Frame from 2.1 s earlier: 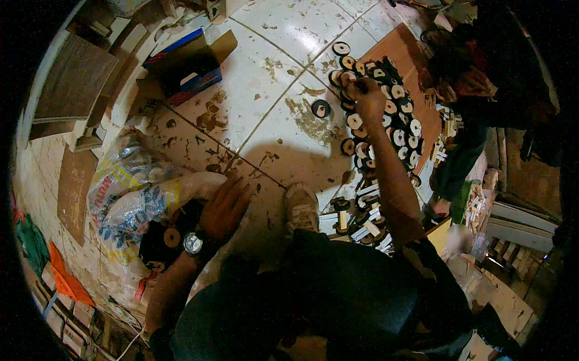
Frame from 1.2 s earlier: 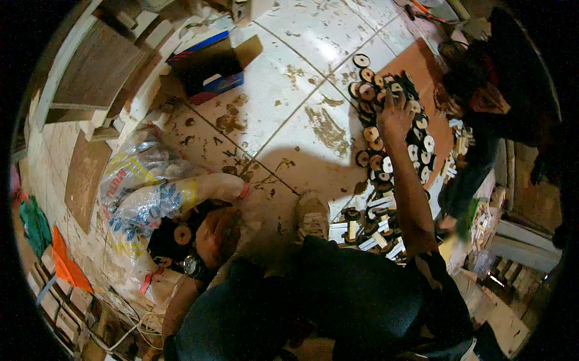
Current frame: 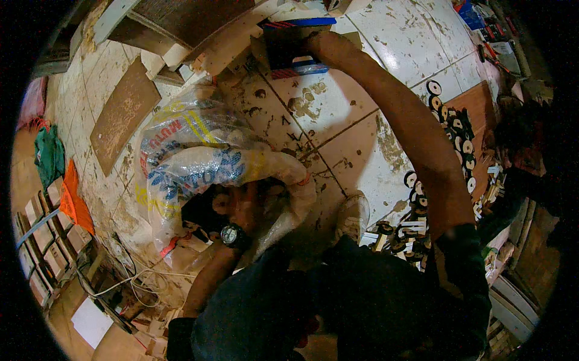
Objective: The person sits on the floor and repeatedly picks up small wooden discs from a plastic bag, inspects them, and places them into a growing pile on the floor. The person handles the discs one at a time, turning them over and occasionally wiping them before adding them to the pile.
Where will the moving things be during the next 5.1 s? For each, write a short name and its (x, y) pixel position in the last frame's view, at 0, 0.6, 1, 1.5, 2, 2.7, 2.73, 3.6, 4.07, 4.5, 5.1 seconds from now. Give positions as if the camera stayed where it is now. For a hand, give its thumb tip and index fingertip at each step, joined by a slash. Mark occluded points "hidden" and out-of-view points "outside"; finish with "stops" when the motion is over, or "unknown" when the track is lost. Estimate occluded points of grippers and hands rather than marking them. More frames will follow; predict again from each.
dark-faced wooden disc: hidden hidden (297, 166) (324, 158) (337, 163) (343, 161) (343, 161) (454, 119) hidden hidden hidden
small black screws: hidden (328, 129) (355, 148) (354, 161) (357, 163) hidden hidden hidden hidden hidden hidden
left hand: (271, 201)/(263, 181) (260, 203)/(248, 182) (293, 170)/(298, 158) (312, 148)/(331, 150) (326, 156)/(336, 154) (338, 152)/(343, 144) (337, 152)/(343, 146) (263, 205)/(262, 185) (258, 194)/(255, 175) (278, 193)/(273, 173) (278, 197)/(277, 182)
right hand: (308, 48)/(303, 46) (328, 128)/(325, 122) (345, 149)/(345, 141) (351, 160)/(347, 143) (352, 164)/(350, 153) (350, 164)/(347, 157) (350, 164)/(348, 156) (448, 124)/(460, 116) (352, 130)/(349, 119) (324, 132)/(320, 125) (336, 151)/(333, 144)

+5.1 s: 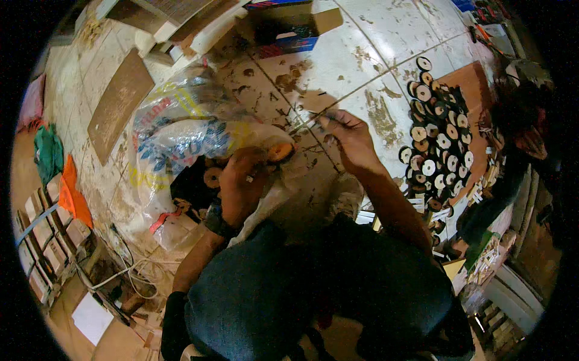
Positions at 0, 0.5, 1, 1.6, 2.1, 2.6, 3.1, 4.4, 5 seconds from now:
black-rimmed wooden disc: (280, 152) (303, 144) (385, 112) hidden hidden hidden hidden hidden hidden
black-rimmed wooden disc: hidden hidden hidden hidden (267, 152) (295, 146) (315, 144) hidden hidden
left hand: (265, 170)/(264, 154) (279, 165)/(293, 150) (275, 172)/(283, 160) (230, 192)/(231, 173) (264, 174)/(257, 140) (300, 161)/(291, 121) (307, 166)/(307, 132) (265, 173)/(257, 163) (261, 102)/(275, 105)
right hand: (323, 122)/(320, 115) (313, 139)/(311, 131) (386, 114)/(389, 106) (385, 95)/(384, 85) (323, 109)/(322, 105) (316, 146)/(311, 136) (316, 147)/(315, 136) (329, 128)/(331, 125) (312, 115)/(306, 106)

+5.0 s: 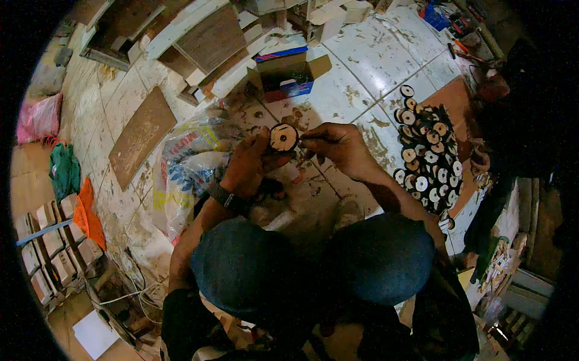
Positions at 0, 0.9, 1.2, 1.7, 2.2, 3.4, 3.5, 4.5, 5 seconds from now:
black-rimmed wooden disc: (283, 138) (326, 151) (443, 137) hidden hidden hidden hidden hidden hidden
black-rimmed wooden disc: hidden hidden hidden hidden hidden (293, 179) (294, 179) (410, 106) hidden
left hand: (271, 136)/(281, 139) (310, 155)/(306, 149) (278, 195)/(273, 189) (269, 201)/(263, 183) (280, 199)/(271, 175) (288, 181)/(297, 176) (287, 180)/(299, 175) (283, 189)/(292, 191) (293, 204)/(289, 186)
right hand: (310, 145)/(305, 139) (332, 148)/(332, 138) (443, 136)/(446, 132) (348, 145)/(347, 133) (334, 149)/(334, 144) (307, 183)/(305, 175) (307, 183)/(305, 176) (406, 111)/(411, 104) (300, 149)/(295, 139)

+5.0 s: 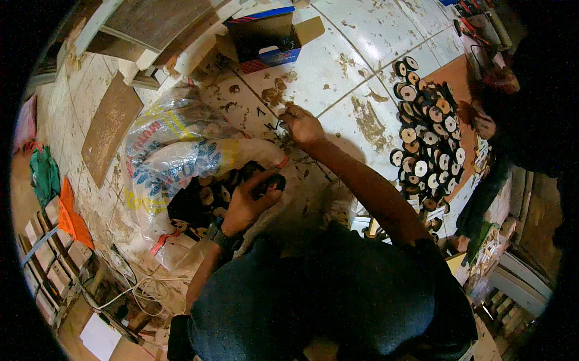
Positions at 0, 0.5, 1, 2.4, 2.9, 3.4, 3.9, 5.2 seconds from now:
dark-faced wooden disc: (270, 186) (290, 147) (306, 140) hidden hidden hidden hidden hidden
black-rimmed wooden disc: hidden hidden hidden (250, 184) (282, 161) (297, 153) (318, 147) (322, 141)
left hand: (278, 196)/(272, 172) (292, 165)/(281, 128) (298, 164)/(292, 124) (246, 202)/(235, 171) (275, 179)/(270, 144) (306, 168)/(291, 134) (330, 167)/(314, 125) (315, 156)/(317, 123)
right hand: (285, 125)/(278, 114) (316, 132)/(310, 129) (301, 146)/(300, 136) (295, 126)/(293, 120) (295, 166)/(290, 160) (308, 161)/(301, 157) (328, 151)/(318, 141) (328, 145)/(326, 134)

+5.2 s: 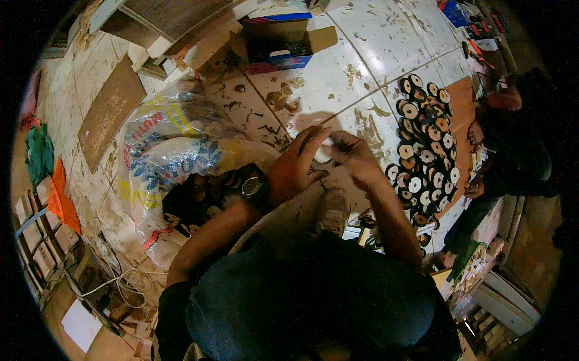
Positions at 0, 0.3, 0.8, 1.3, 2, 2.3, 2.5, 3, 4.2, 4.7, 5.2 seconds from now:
black-rimmed wooden disc: (323, 150) (432, 97) hidden hidden hidden hidden hidden hidden hidden hidden hidden
black-rimmed wooden disc: hidden hidden hidden hidden (275, 182) (301, 175) (313, 154) (425, 96) hidden hidden hidden
black-rimmed wooden disc: hidden hidden hidden hidden hidden hidden hidden hidden (271, 178) (278, 170) (351, 127)
left hand: (314, 163)/(320, 132) (258, 115)/(259, 103) (291, 122)/(289, 121) (259, 190)/(260, 179) (274, 194)/(269, 168) (279, 191)/(283, 167) (284, 187)/(286, 162) (240, 181)/(238, 163) (257, 182)/(260, 170) (270, 178)/(270, 164) (274, 165)/(279, 158)
right hand: (328, 155)/(326, 143) (429, 96)/(434, 95) (324, 120)/(322, 108) (301, 165)/(299, 156) (287, 193)/(286, 186) (289, 180)/(288, 168) (318, 157)/(316, 145) (418, 95)/(425, 84) (282, 186)/(284, 178) (284, 181)/(283, 168) (348, 141)/(357, 125)

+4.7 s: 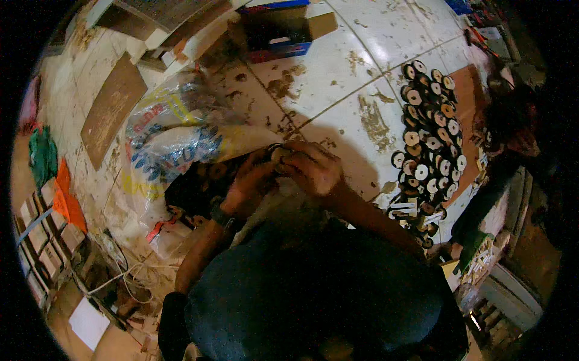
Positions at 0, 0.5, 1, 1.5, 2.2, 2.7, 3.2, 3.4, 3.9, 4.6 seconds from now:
black-rimmed wooden disc: (281, 158) (354, 113) (417, 85) hidden hidden hidden hidden hidden hidden hidden
black-rimmed wooden disc: hidden (281, 149) (236, 177) (255, 165) (285, 149) (411, 87) hidden hidden hidden hidden
black-rimmed wooden disc: hidden hidden hidden hidden hidden hidden hidden hidden (261, 169) (290, 153)
left hand: (273, 165)/(273, 152) (277, 152)/(282, 146) (236, 183)/(236, 169) (249, 168)/(264, 156) (265, 147)/(286, 143) (252, 183)/(255, 174) (243, 179)/(244, 162) (240, 179)/(242, 161) (252, 176)/(249, 162) (284, 165)/(277, 148)
right hand: (287, 168)/(286, 156) (352, 127)/(360, 111) (401, 95)/(407, 85) (293, 122)/(292, 113) (300, 158)/(293, 148) (402, 95)/(416, 84) (341, 108)/(340, 100) (303, 120)/(303, 110) (286, 169)/(284, 158) (297, 158)/(301, 142)

